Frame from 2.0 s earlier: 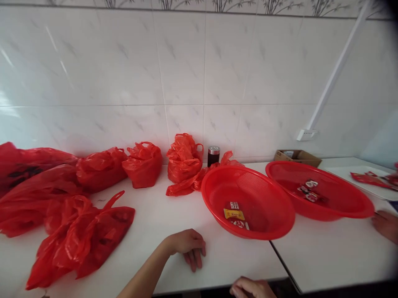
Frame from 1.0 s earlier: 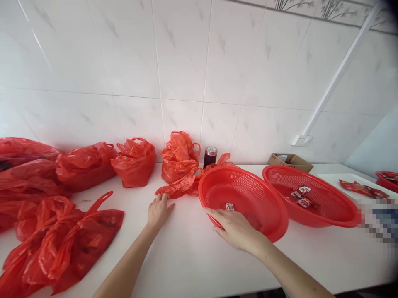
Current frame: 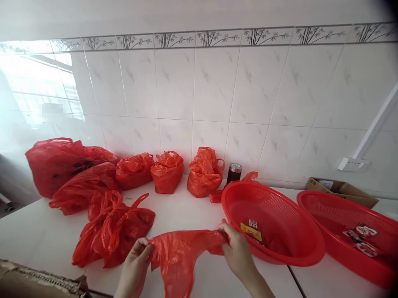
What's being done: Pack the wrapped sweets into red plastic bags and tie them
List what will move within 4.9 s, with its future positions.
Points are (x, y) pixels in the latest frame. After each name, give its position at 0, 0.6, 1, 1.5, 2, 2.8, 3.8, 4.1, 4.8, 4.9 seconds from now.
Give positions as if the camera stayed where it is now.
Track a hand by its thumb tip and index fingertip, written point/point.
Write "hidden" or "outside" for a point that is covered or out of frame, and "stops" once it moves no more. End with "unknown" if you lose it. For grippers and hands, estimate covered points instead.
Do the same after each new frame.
red plastic bag: (182, 252) (199, 272) (210, 274) (185, 275) (191, 255) (228, 288) (222, 268) (223, 265) (214, 261) (212, 260)
bunch of red and yellow wrapped sweets: (251, 231) (251, 231) (251, 231) (251, 231) (251, 231) (252, 226) (216, 254) stops
plain red sweet packet: (278, 247) (278, 247) (278, 247) (278, 247) (278, 247) (278, 247) (278, 247) (267, 234) (204, 264) (204, 264)
left hand: (157, 242)/(150, 245) (163, 254)/(177, 243) (164, 266)/(180, 233) (151, 243)/(151, 224) (156, 244)/(167, 219) (187, 252)/(191, 232) (190, 258)/(191, 227) (191, 250)/(189, 222) (184, 256)/(185, 226) (179, 258)/(175, 232)
right hand: (220, 241)/(213, 240) (231, 264)/(223, 265) (245, 261)/(235, 246) outside/(204, 261) (222, 290)/(201, 256) (254, 239)/(247, 230) (260, 239)/(253, 217) (270, 249)/(263, 237) (228, 241)/(225, 227) (241, 247)/(236, 230)

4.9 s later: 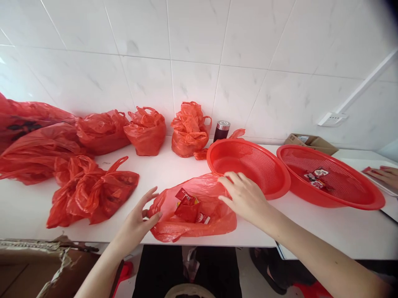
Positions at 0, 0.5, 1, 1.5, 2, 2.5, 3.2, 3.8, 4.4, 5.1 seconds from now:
red plastic bag: (194, 209) (186, 193) (177, 200) (175, 224) (174, 217) (186, 214) (169, 194) (177, 212) (177, 209) (175, 210)
left hand: (162, 211)/(158, 190) (140, 159)/(145, 148) (138, 144)/(135, 155) (192, 178)/(182, 180) (185, 175)/(184, 186) (181, 172)/(189, 165) (130, 188)/(137, 197) (167, 189)/(170, 195) (165, 189)/(169, 192) (154, 183)/(157, 193)
right hand: (221, 196)/(218, 183) (228, 166)/(226, 166) (223, 152)/(226, 145) (175, 162)/(170, 159) (196, 183)/(196, 177) (190, 172)/(186, 177) (210, 164)/(213, 175) (187, 186)/(185, 188) (187, 186)/(186, 191) (195, 188)/(190, 196)

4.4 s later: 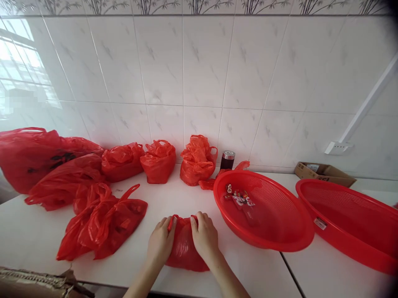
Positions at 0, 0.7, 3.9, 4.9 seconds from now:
red plastic bag: (185, 245) (183, 246) (140, 203) (140, 203)
red plastic bag: (239, 167) (239, 167) (239, 167) (217, 162)
left hand: (174, 220)/(176, 224) (163, 213)/(165, 225) unknown
right hand: (195, 218)/(194, 223) (204, 220)/(199, 229) (297, 206)/(288, 207) (229, 149)/(229, 151)

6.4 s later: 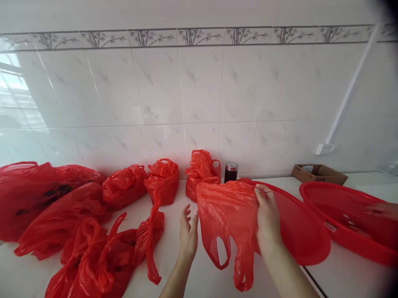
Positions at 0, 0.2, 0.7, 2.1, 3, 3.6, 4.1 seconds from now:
red plastic bag: (229, 219) (245, 212) (232, 234) outside outside (247, 285) (248, 272)
bunch of red and white wrapped sweets: (257, 212) (257, 212) (257, 212) (257, 212) (257, 212) (255, 207) (258, 198)
left hand: (195, 215)/(190, 207) (238, 242)/(213, 214) (184, 219)/(182, 223) unknown
right hand: (254, 188)/(255, 188) (284, 189)/(284, 187) (295, 230)/(294, 224) outside/(224, 275) (258, 232)/(247, 219) (252, 215)/(247, 206) (253, 202)/(249, 197)

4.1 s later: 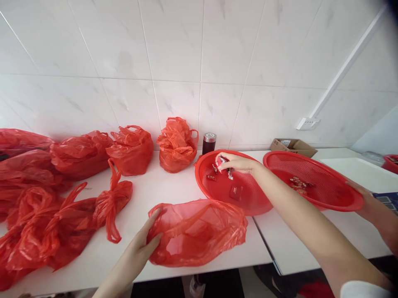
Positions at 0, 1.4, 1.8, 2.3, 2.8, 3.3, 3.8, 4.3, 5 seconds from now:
red plastic bag: (197, 233) (184, 232) (187, 233) (178, 234) stops
bunch of red and white wrapped sweets: (225, 167) (183, 227) stops
small dark red wrapped sweet: (210, 176) (208, 175) (210, 176) (206, 169) hidden hidden hidden hidden hidden
small round brown snack: hidden (63, 263) (63, 263) (63, 263) (79, 279) (98, 296) outside hidden hidden
small white stick: hidden hidden hidden hidden hidden (73, 279) (126, 251) hidden hidden
left hand: (162, 231)/(161, 207) (154, 235)/(152, 214) (156, 242)/(154, 220) (125, 260)/(129, 247) outside (55, 273)/(89, 242) (121, 242)/(129, 238) (129, 228)/(126, 220) (145, 227)/(146, 226)
right hand: (218, 171)/(217, 167) (209, 176)/(210, 172) (208, 181)/(206, 178) (204, 175)/(201, 174) unknown

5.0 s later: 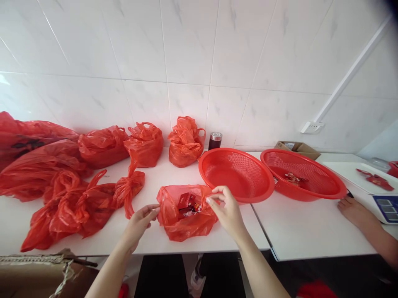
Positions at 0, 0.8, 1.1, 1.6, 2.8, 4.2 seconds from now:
red plastic bag: (187, 212) (186, 216) (175, 209) (173, 207) (197, 229) (188, 217)
left hand: (160, 205)/(159, 207) (160, 203)/(157, 202) (131, 177)/(129, 185) unknown
right hand: (209, 196)/(214, 192) (212, 191)/(210, 183) (213, 165)/(213, 159) (210, 156)/(209, 152) (202, 190)/(193, 192) (214, 210)/(215, 215)

